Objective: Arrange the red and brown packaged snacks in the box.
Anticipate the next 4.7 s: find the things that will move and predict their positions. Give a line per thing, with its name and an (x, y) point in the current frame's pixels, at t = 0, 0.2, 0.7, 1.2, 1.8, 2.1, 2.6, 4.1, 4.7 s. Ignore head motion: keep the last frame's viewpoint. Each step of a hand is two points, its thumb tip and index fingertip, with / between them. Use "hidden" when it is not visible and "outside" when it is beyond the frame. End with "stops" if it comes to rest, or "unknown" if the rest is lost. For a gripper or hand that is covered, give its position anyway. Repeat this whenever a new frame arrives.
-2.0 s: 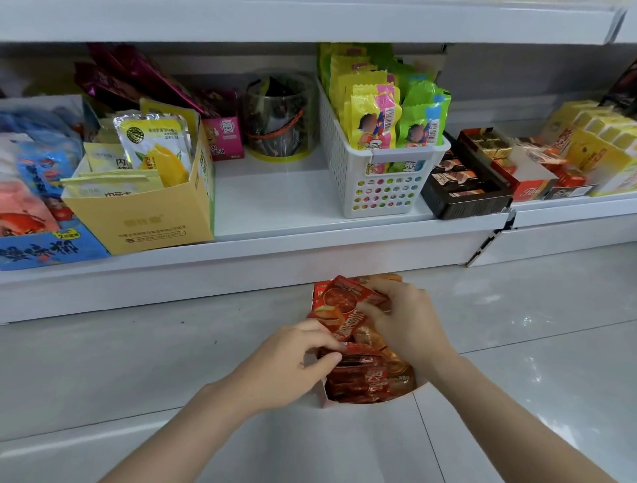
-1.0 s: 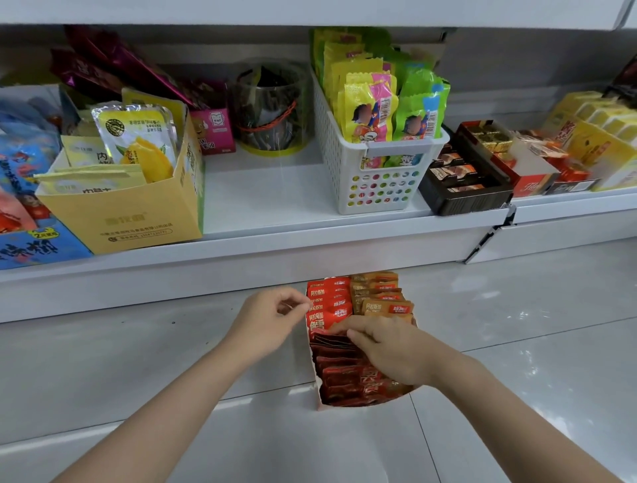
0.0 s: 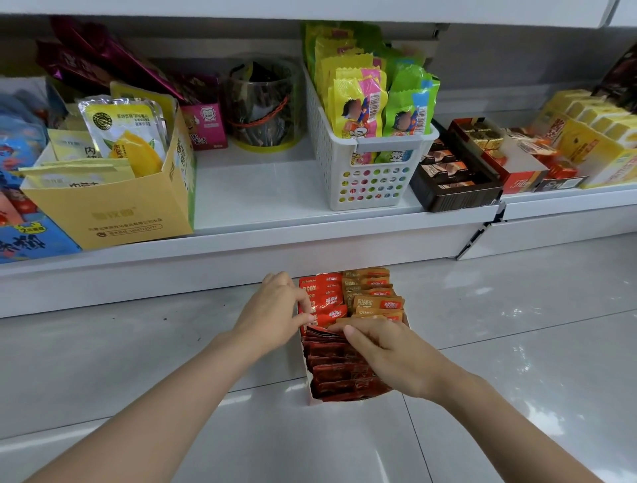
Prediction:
red tofu snack packet: (324, 316) (325, 299) (328, 295) (322, 273) (334, 300) (337, 298) (306, 282) (324, 324) (333, 331)
left hand: (316, 315)/(310, 313) (310, 282)/(309, 286) (306, 229)/(299, 238) (336, 263)/(344, 261) (315, 278)/(310, 256) (332, 309)/(348, 297) (299, 249)/(285, 245) (316, 340)/(318, 339) (312, 325)/(310, 328)
right hand: (343, 325)/(327, 333) (338, 335)/(325, 330) (346, 306)/(333, 291) (337, 290)/(326, 268) (363, 270)/(360, 266) (363, 248)/(350, 256) (348, 308)/(341, 270) (328, 311)/(323, 307) (405, 330)/(393, 330)

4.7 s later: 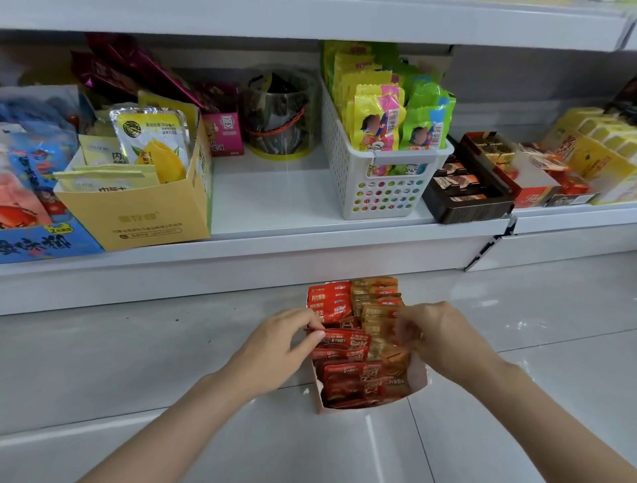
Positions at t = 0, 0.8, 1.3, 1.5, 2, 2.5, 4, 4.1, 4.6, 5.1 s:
red tofu snack packet: hidden (329, 316) (329, 316) (331, 320) (330, 285) (337, 293) (318, 299) (316, 295) (313, 300) (334, 297)
left hand: (323, 331)/(321, 335) (321, 329)/(319, 332) (322, 311)/(315, 303) (322, 314)/(314, 314) (303, 241)/(296, 246) (333, 301)/(326, 282) (322, 283)/(334, 283) (313, 283)/(322, 277) (339, 290)/(337, 281) (333, 283)/(344, 281)
right hand: (414, 340)/(402, 339) (330, 314)/(342, 342) (337, 336)/(335, 339) (340, 336)/(337, 337) (350, 305)/(344, 285) (353, 304)/(335, 317) (345, 347)/(322, 299) (351, 330)/(337, 298) (353, 304)/(346, 290) (352, 296)/(349, 285)

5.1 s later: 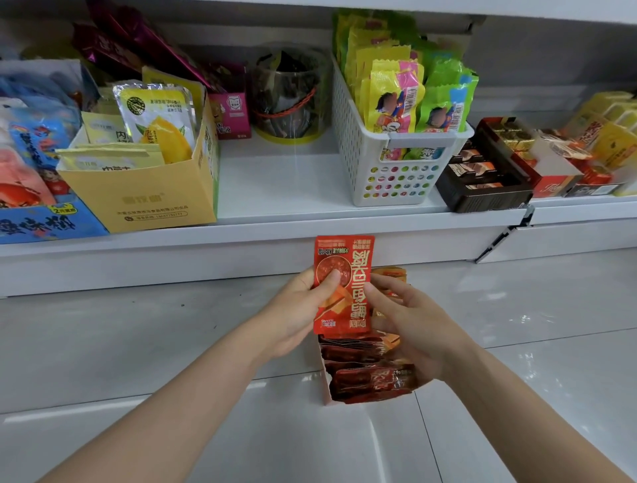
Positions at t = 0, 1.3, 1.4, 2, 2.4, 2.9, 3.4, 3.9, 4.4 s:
red tofu snack packet: (343, 285) (341, 328) (342, 332) hidden hidden hidden hidden hidden hidden
red tofu snack packet: hidden (333, 304) (333, 304) (335, 310) (335, 269) (344, 272) (333, 272) (333, 280) (317, 273)
left hand: (342, 271)/(353, 269) (334, 347)/(334, 341) (337, 348)/(333, 346) (329, 293)/(323, 289) (304, 222)/(300, 233) (320, 220)/(318, 230) (330, 259)/(349, 265) (323, 257)/(320, 241) (307, 261)/(317, 250)
right hand: (362, 284)/(358, 274) (341, 314)/(352, 337) (342, 314)/(359, 340) (342, 328)/(330, 329) (362, 292)/(357, 270) (363, 290)/(342, 289) (355, 290)/(345, 260) (345, 294)/(347, 255) (374, 275)/(371, 247)

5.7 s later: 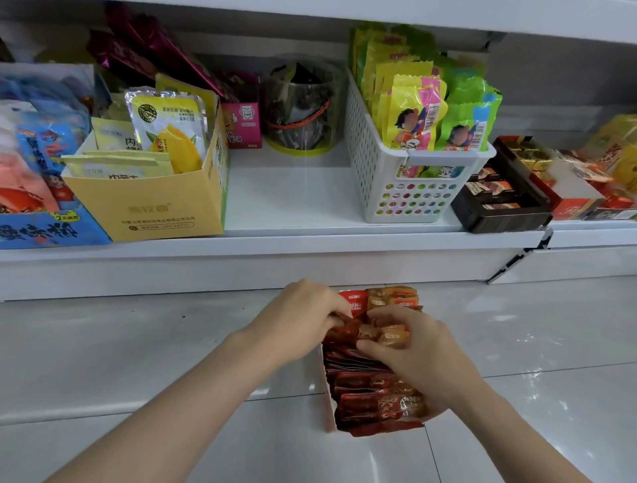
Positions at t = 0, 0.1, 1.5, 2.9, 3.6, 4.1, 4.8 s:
red tofu snack packet: (353, 302) (353, 302) (337, 317) (342, 304) (344, 295) (338, 306) (338, 303)
left hand: (345, 318)/(355, 320) (355, 326)/(360, 325) (319, 294)/(315, 302) (334, 326)/(335, 304) (367, 316)/(348, 278) (342, 314)/(344, 299) (360, 329)/(345, 270)
right hand: (356, 341)/(363, 312) (357, 335)/(357, 318) (352, 316)/(348, 342) (356, 308)/(354, 309) (361, 282)/(338, 302) (357, 295)/(341, 298) (360, 282)/(333, 295)

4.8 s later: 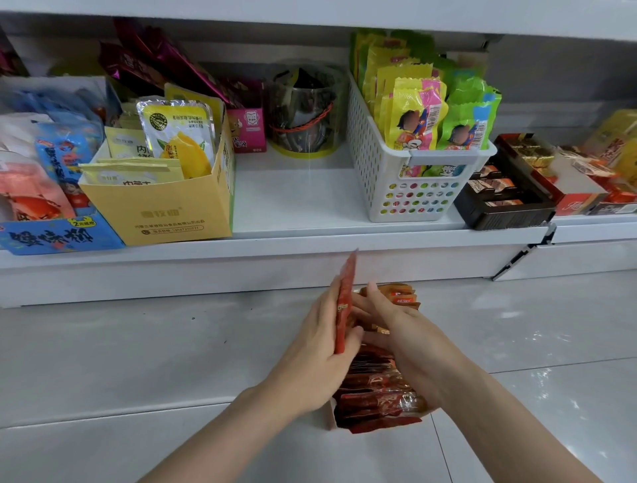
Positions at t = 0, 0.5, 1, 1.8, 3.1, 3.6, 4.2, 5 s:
red tofu snack packet: (345, 301) (308, 292) (349, 326) hidden hidden hidden hidden hidden
red tofu snack packet: hidden (339, 325) (339, 325) (338, 317) (348, 302) (344, 295) (327, 294) (322, 279)
left hand: (367, 326)/(351, 268) (304, 301)/(310, 307) (347, 328)/(339, 326) (331, 305)/(328, 302) (330, 294)/(327, 285) (375, 301)/(334, 262) (331, 284)/(332, 277) (312, 270)/(322, 261)
right hand: (366, 280)/(340, 293) (381, 314)/(380, 302) (359, 321)/(355, 302) (348, 328)/(339, 351) (367, 308)/(353, 313) (366, 307)/(342, 304) (360, 309)/(352, 285) (383, 297)/(365, 295)

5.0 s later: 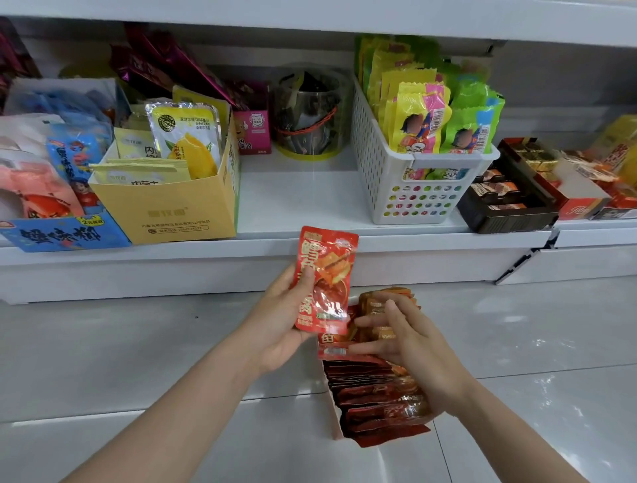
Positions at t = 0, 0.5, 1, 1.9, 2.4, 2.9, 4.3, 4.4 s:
red tofu snack packet: (324, 280) (359, 318) (360, 308) (341, 321) hidden hidden hidden hidden
red tofu snack packet: (335, 341) (335, 341) (335, 341) (335, 341) (335, 341) (335, 341) (341, 294) (338, 293)
left hand: (315, 271)/(325, 262) (369, 355)/(360, 305) (349, 320)/(348, 305) (339, 330)/(343, 336) (334, 311)/(336, 305) (343, 327)/(336, 298) (330, 271)/(328, 260) (335, 272)/(334, 264)
right hand: (385, 298)/(367, 296) (370, 291)/(362, 299) (369, 283)/(365, 285) (359, 310)/(352, 304) (343, 347)/(360, 345) (338, 401)/(340, 342) (342, 365)/(343, 341) (334, 358)/(343, 337)

